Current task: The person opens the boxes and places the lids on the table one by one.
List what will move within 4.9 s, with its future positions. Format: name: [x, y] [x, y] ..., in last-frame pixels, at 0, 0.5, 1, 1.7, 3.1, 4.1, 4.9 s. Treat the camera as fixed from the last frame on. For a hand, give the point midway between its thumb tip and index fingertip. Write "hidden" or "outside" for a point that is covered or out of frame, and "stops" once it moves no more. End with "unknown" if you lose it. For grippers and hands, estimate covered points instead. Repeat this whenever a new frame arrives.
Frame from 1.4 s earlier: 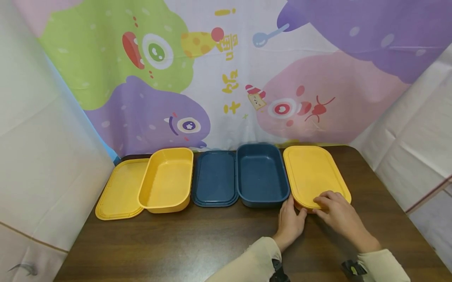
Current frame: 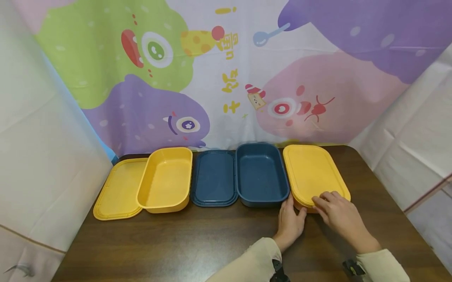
yellow plastic lid: [316, 175] [316, 172] [319, 168] [322, 159] [341, 158] [355, 160] [359, 165]
right hand: [304, 199] [310, 194] [315, 191] [327, 184] [352, 179] [369, 179] [374, 185]

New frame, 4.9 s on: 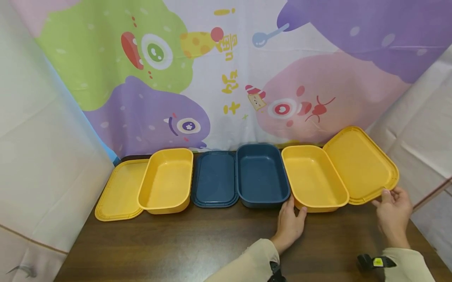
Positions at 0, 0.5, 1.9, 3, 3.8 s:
yellow plastic lid: [360, 165] [361, 170] [362, 177] [356, 178] [353, 177]
right hand: [376, 185] [374, 190] [372, 201] [367, 205] [366, 200]

